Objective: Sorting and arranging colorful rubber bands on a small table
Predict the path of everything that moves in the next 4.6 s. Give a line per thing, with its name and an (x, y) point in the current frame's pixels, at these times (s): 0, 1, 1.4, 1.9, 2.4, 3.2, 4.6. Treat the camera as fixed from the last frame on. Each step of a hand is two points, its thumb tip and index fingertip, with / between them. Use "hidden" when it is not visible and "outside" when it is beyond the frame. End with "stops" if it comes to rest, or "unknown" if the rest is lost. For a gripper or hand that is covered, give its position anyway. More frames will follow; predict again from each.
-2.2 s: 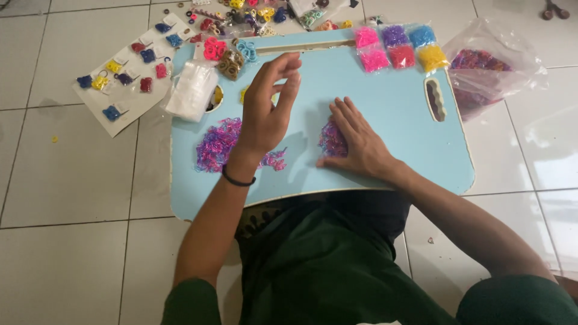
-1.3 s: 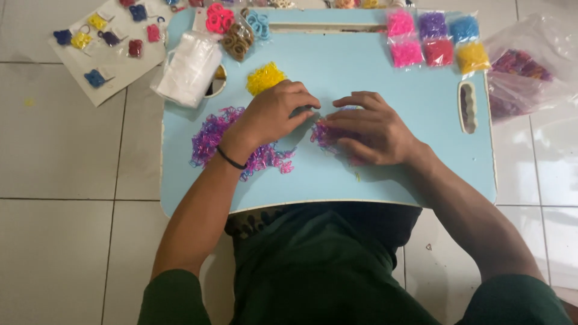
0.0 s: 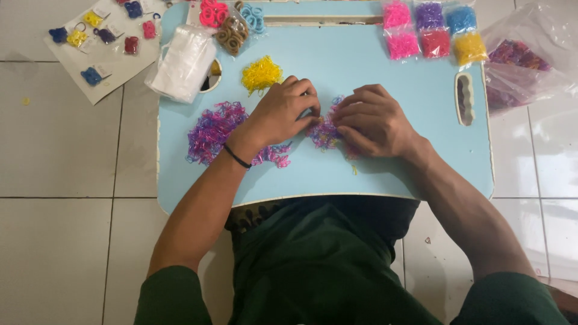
left hand: (316, 119)/(316, 114) (329, 113)/(330, 112) (326, 110)/(330, 108) (329, 111)/(330, 111) (310, 107)/(313, 105) (319, 116)/(320, 111) (315, 110)/(314, 107)
right hand: (336, 129)/(338, 127) (333, 117)/(332, 109) (337, 113)/(334, 107) (328, 116)/(334, 111) (344, 113)/(346, 110) (345, 114)/(345, 111) (331, 133)/(328, 119)

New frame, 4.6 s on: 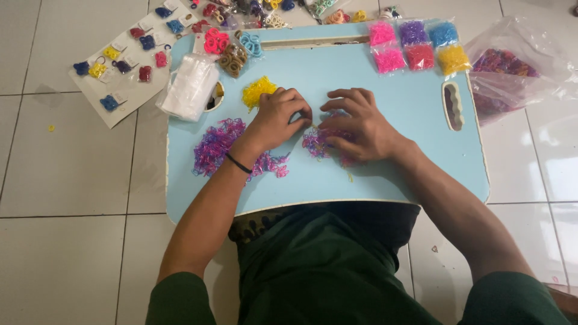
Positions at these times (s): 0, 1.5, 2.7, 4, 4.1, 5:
left hand: (310, 121)/(309, 118) (294, 128)/(301, 128) (297, 127)/(310, 127) (307, 126)/(327, 129) (305, 124)/(329, 123) (318, 119)/(341, 115)
right hand: (323, 140)/(320, 128) (328, 133)/(324, 119) (333, 137)/(330, 134) (365, 108)/(357, 113) (357, 113)/(353, 116) (365, 105)/(357, 106)

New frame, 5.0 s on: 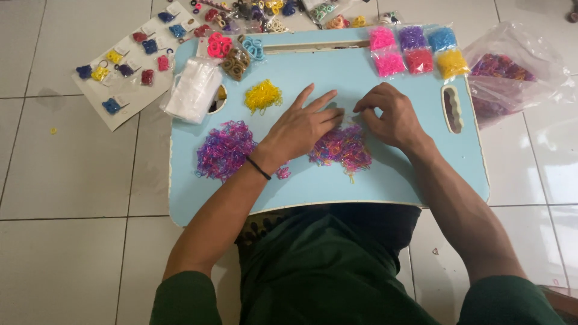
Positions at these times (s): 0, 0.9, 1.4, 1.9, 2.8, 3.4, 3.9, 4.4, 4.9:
left hand: (319, 123)/(341, 119) (296, 111)/(317, 103) (291, 112)/(313, 104) (291, 112)/(313, 103) (301, 114)/(319, 119) (299, 114)/(322, 120) (293, 118)/(320, 118) (295, 117)/(313, 117) (298, 119)/(319, 128)
right hand: (365, 109)/(357, 110) (370, 112)/(356, 111) (377, 110)/(362, 110) (359, 122)/(341, 109) (364, 117)/(340, 102) (349, 133)/(325, 123) (335, 137)/(323, 124) (339, 127)/(336, 123) (362, 110)/(357, 108)

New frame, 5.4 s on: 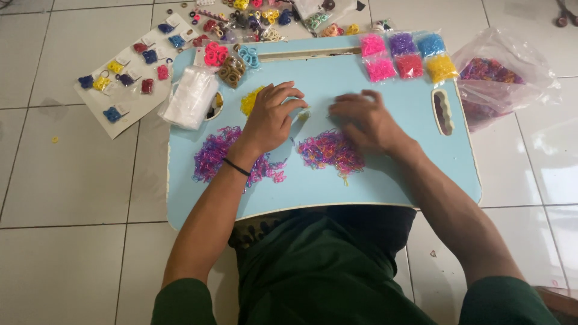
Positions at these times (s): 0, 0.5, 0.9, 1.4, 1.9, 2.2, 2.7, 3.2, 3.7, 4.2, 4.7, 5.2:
left hand: (283, 114)/(305, 107) (311, 127)/(324, 128) (303, 119)/(317, 131) (293, 117)/(315, 115) (298, 121)/(322, 113) (311, 125)/(324, 114) (309, 118)/(316, 107) (291, 109)/(297, 100) (285, 104)/(284, 101) (301, 124)/(291, 91) (288, 105)/(289, 101) (274, 94)/(270, 94)
right hand: (346, 126)/(330, 113) (345, 120)/(330, 106) (349, 118)/(333, 107) (353, 116)/(339, 103) (348, 118)/(334, 99) (347, 119)/(331, 95) (356, 112)/(339, 92) (358, 110)/(342, 92) (364, 109)/(347, 93) stops

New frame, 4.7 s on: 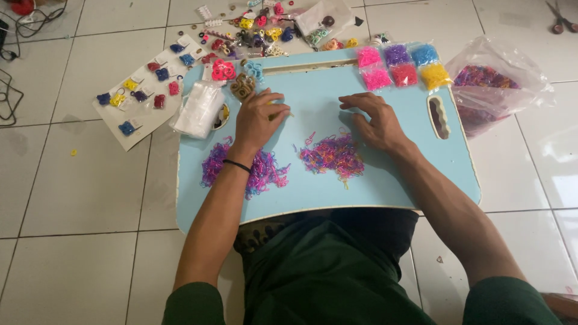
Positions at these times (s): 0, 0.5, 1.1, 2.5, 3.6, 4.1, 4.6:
pile of mixed multicolored rubber bands: (332, 155) (332, 155) (332, 155) (321, 156) (344, 153) (349, 142) (340, 141)
left hand: (288, 113)/(289, 110) (275, 104)/(271, 103) (304, 128)/(308, 116) (289, 146)/(295, 134) (305, 165)/(312, 153) (303, 156)/(311, 144) (294, 167)/(298, 134)
right hand: (357, 114)/(340, 99) (358, 113)/(343, 100) (352, 111)/(341, 102) (307, 159)/(316, 130) (362, 143)/(344, 123) (336, 166)/(340, 138) (327, 170)/(324, 147)

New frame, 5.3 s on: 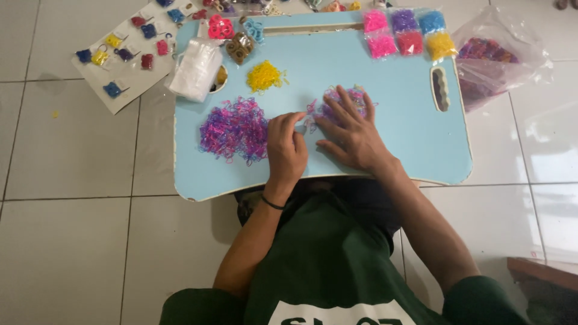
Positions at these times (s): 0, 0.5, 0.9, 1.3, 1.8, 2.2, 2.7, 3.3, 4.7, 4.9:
left hand: (292, 132)/(306, 113) (301, 131)/(308, 119) (304, 132)/(311, 124) (305, 135)/(311, 113) (306, 134)/(310, 124) (291, 137)/(296, 127) (275, 120)/(283, 102) (308, 125)/(322, 103) (316, 113)/(334, 97) (308, 115)/(321, 107)
right hand: (315, 144)/(314, 120) (314, 143)/(312, 123) (314, 142)/(319, 123) (313, 143)/(318, 120) (327, 128)/(329, 108) (334, 119)/(340, 102) (337, 118)/(341, 102) (340, 117)/(343, 100) (344, 115)/(344, 101) (345, 114)/(344, 101)

